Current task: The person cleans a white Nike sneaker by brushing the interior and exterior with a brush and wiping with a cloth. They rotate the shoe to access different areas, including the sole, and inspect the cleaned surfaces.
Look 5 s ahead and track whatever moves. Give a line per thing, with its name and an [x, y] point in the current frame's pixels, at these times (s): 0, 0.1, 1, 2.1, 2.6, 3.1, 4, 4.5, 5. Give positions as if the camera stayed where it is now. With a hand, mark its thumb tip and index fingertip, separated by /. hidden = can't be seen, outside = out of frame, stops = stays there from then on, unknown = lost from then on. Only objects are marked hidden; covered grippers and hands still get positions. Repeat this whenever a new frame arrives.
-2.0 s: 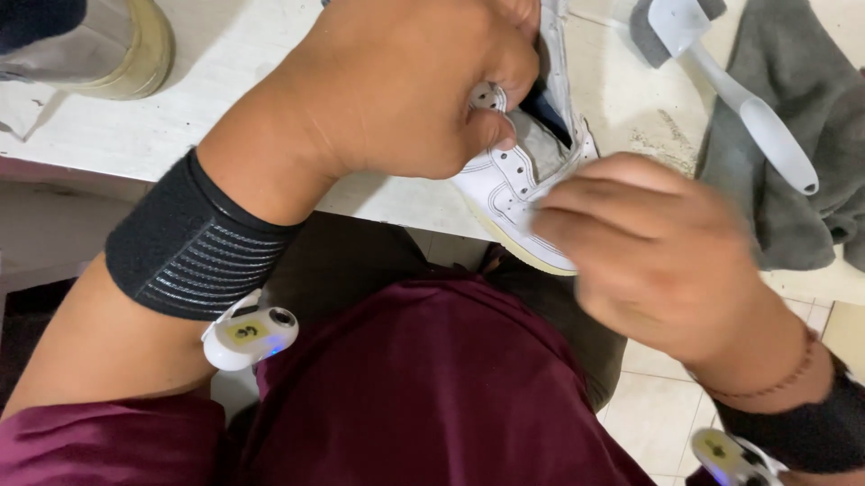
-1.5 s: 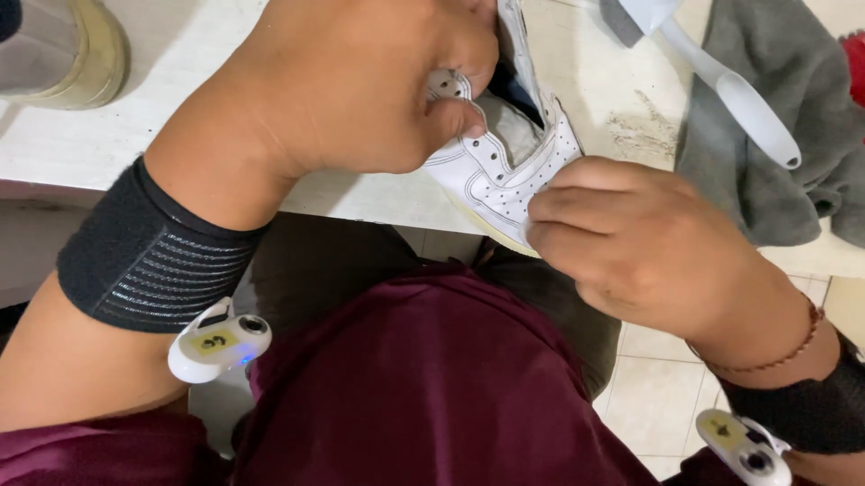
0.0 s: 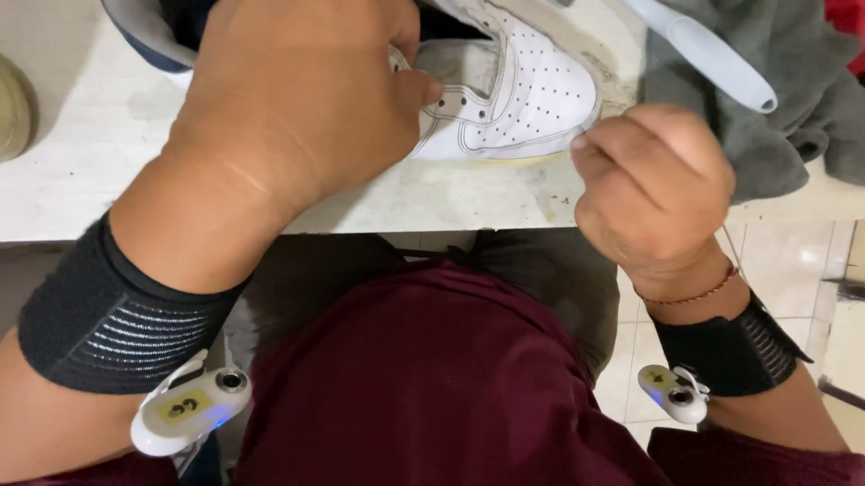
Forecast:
white Nike sneaker without laces: [439, 74] [438, 79] [441, 79] [438, 70] [441, 73] [430, 81] [387, 95] [385, 103] [414, 106]
small white wipe: hidden hidden [602, 119] [577, 137] [619, 109] [659, 82] [547, 247] [550, 254] [493, 288]
left hand: [431, 91]/[397, 67] [434, 90]/[396, 71] [434, 90]/[396, 80] [433, 91]/[402, 68] [431, 85]/[400, 73] [429, 107]/[405, 73] [396, 133]/[382, 112] [396, 135]/[382, 113] [406, 140]/[393, 117]
right hand: [581, 169]/[562, 178] [544, 159]/[541, 180] [628, 136]/[595, 151] [600, 184]/[596, 152] [554, 156]/[547, 175] [706, 100]/[678, 97] [576, 217]/[581, 229] [579, 217]/[579, 224] [547, 290]/[536, 291]

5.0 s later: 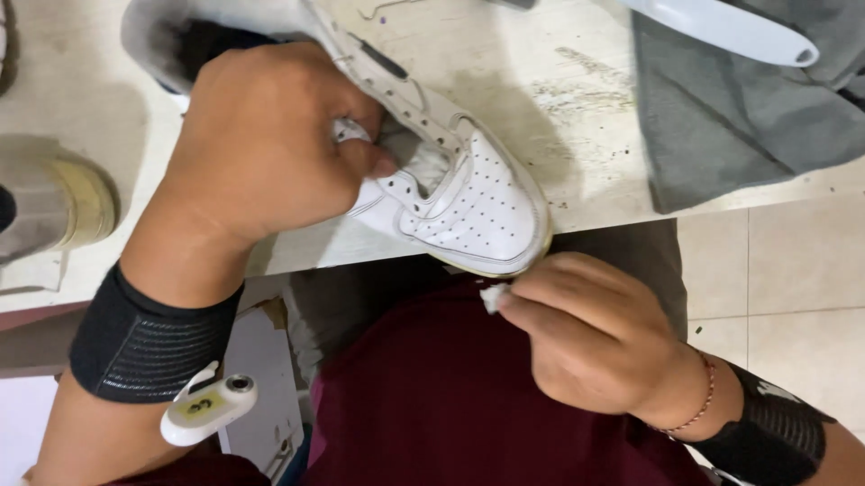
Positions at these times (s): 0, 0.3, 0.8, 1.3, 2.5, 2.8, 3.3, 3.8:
white Nike sneaker without laces: [385, 135] [394, 141] [388, 128] [380, 133] [373, 135] [345, 94] [375, 141] [322, 88]
small white wipe: [495, 297] [518, 218] [552, 93] [488, 43] [488, 43] [488, 43] [488, 43] hidden
gray cleaning cloth: [737, 115] [737, 115] [737, 115] [737, 115] [588, 150] [506, 177] [590, 192] [438, 179]
left hand: [383, 167]/[368, 148] [390, 167]/[372, 141] [387, 170]/[362, 149] [386, 159]/[360, 155] [376, 162]/[348, 150] [372, 155]/[372, 152] [374, 159]/[375, 145] [367, 155]/[368, 153]
right hand: [524, 299]/[513, 301] [551, 238]/[508, 244] [579, 74]/[531, 106] [736, 198]/[728, 153] [538, 272]/[513, 204] [437, 284]/[400, 223] [673, 134]/[626, 141] [430, 296]/[383, 258]

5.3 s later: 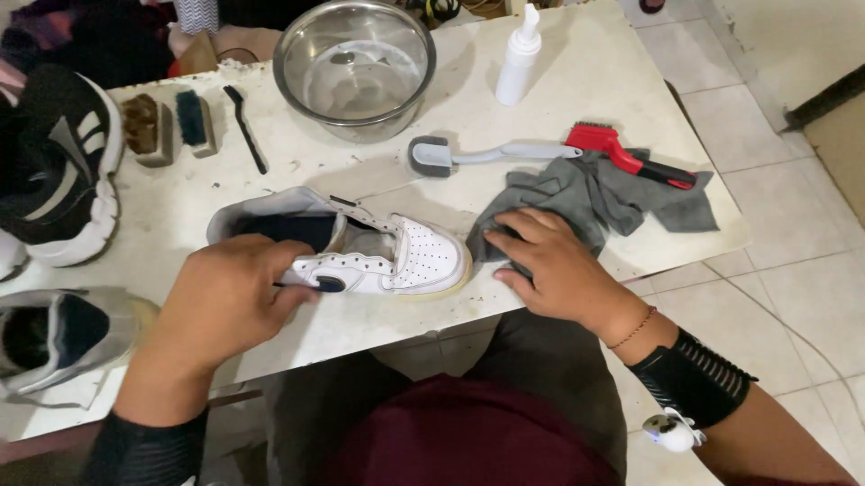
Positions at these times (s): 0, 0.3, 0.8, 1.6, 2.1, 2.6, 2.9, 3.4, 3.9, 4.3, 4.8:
white Nike sneaker without laces: [345, 250] [339, 223] [322, 120] [412, 158] [396, 189] [390, 189] [364, 198] [305, 192] [335, 177] [329, 168] [326, 172]
gray cleaning cloth: [547, 209] [524, 216] stops
left hand: [308, 294]/[311, 256] [289, 243]/[267, 231] [250, 156]/[252, 133] [316, 213]/[286, 159] [297, 199]/[289, 187] [329, 236]/[331, 228] [245, 250]/[287, 148] [247, 195]/[244, 158] [263, 201]/[248, 153] [278, 248]/[244, 167] [267, 242]/[237, 166]
right hand: [494, 269]/[485, 236] [499, 261]/[487, 211] [497, 248]/[505, 203] [415, 233]/[419, 168] [430, 262]/[416, 203] [432, 250]/[417, 198] [401, 269]/[389, 188] [403, 262]/[408, 157] [457, 183]/[456, 143] [457, 181]/[461, 144] [451, 186]/[457, 156]

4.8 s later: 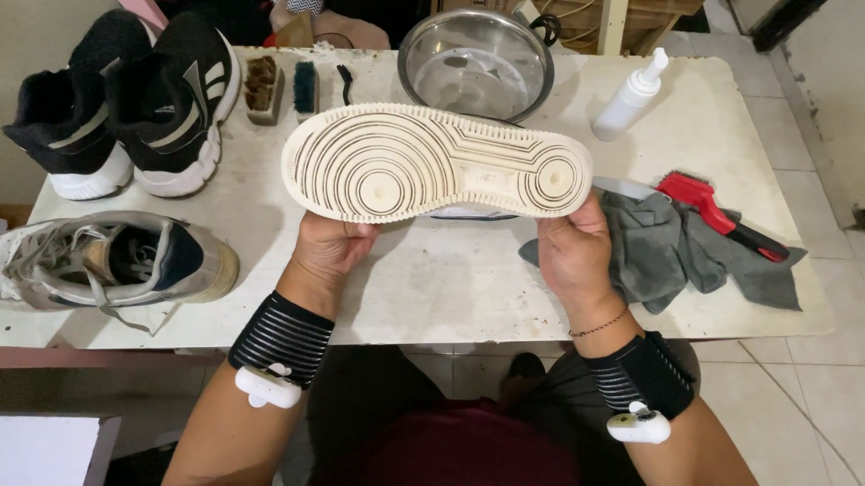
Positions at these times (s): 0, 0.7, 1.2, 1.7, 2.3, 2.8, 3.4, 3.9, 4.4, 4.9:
white Nike sneaker without laces: [437, 165] [430, 173] [426, 189] [421, 182] [407, 186] [419, 183] [426, 175] [436, 187] [442, 184] [438, 180]
left hand: [369, 218]/[360, 140] [349, 180]/[361, 120] [333, 159]/[369, 134] [334, 135]/[362, 141] [320, 124]/[345, 152] [340, 136]/[363, 175] [326, 148]/[357, 138] [347, 160]/[368, 126] [358, 148]/[376, 128] [351, 147]/[372, 127]
right hand: [547, 204]/[561, 177] [546, 211]/[541, 167] [562, 210]/[534, 159] [559, 195]/[517, 186] [517, 280]/[543, 163] [522, 269]/[528, 175] [575, 218]/[538, 175] [576, 199]/[544, 180] [550, 211]/[525, 170] [545, 210]/[528, 177]

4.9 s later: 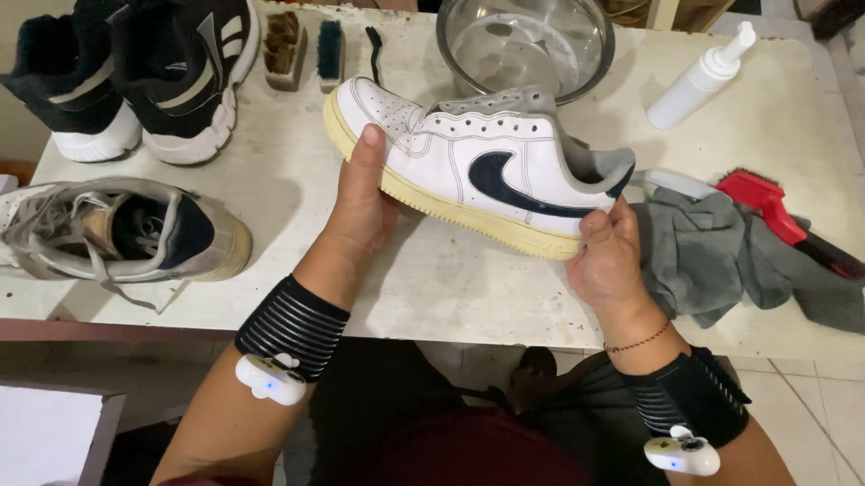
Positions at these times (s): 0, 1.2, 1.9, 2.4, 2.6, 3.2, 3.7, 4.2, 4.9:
white Nike sneaker without laces: [476, 166] [486, 159] [497, 155] [503, 153] [499, 158] [478, 154] [479, 155] [478, 155] [415, 172]
left hand: [382, 123]/[404, 101] [401, 138]/[379, 94] unknown
right hand: [597, 209]/[576, 168] [618, 184]/[563, 158] unknown

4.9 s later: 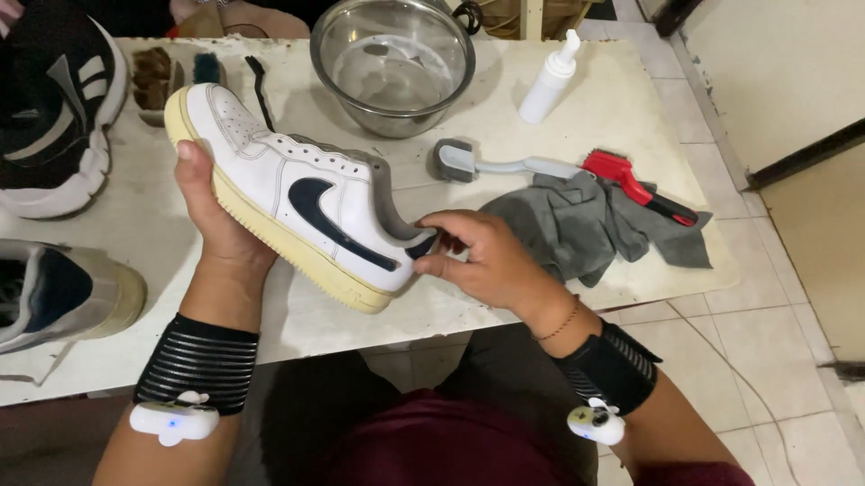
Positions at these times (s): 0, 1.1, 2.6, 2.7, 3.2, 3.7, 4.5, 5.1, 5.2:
gray long-handled brush: [514, 166] [498, 167] [438, 205] [469, 222] [459, 229] [444, 225] [413, 168] [453, 241] [466, 266]
left hand: [186, 143]/[235, 93] [172, 146]/[248, 115] [185, 146]/[225, 116] [193, 144]/[231, 118] [196, 144]/[236, 118] [192, 146]/[236, 123] [204, 149]/[235, 112] [204, 149]/[238, 123] [209, 146]/[278, 123]
right hand: [415, 268]/[420, 225] [505, 186]/[492, 162] [462, 204]/[419, 186] [487, 237]/[478, 219] [479, 240]/[493, 261] [477, 242]/[458, 240] [426, 170]/[450, 186] [486, 253]/[478, 270] [468, 285]/[490, 290]

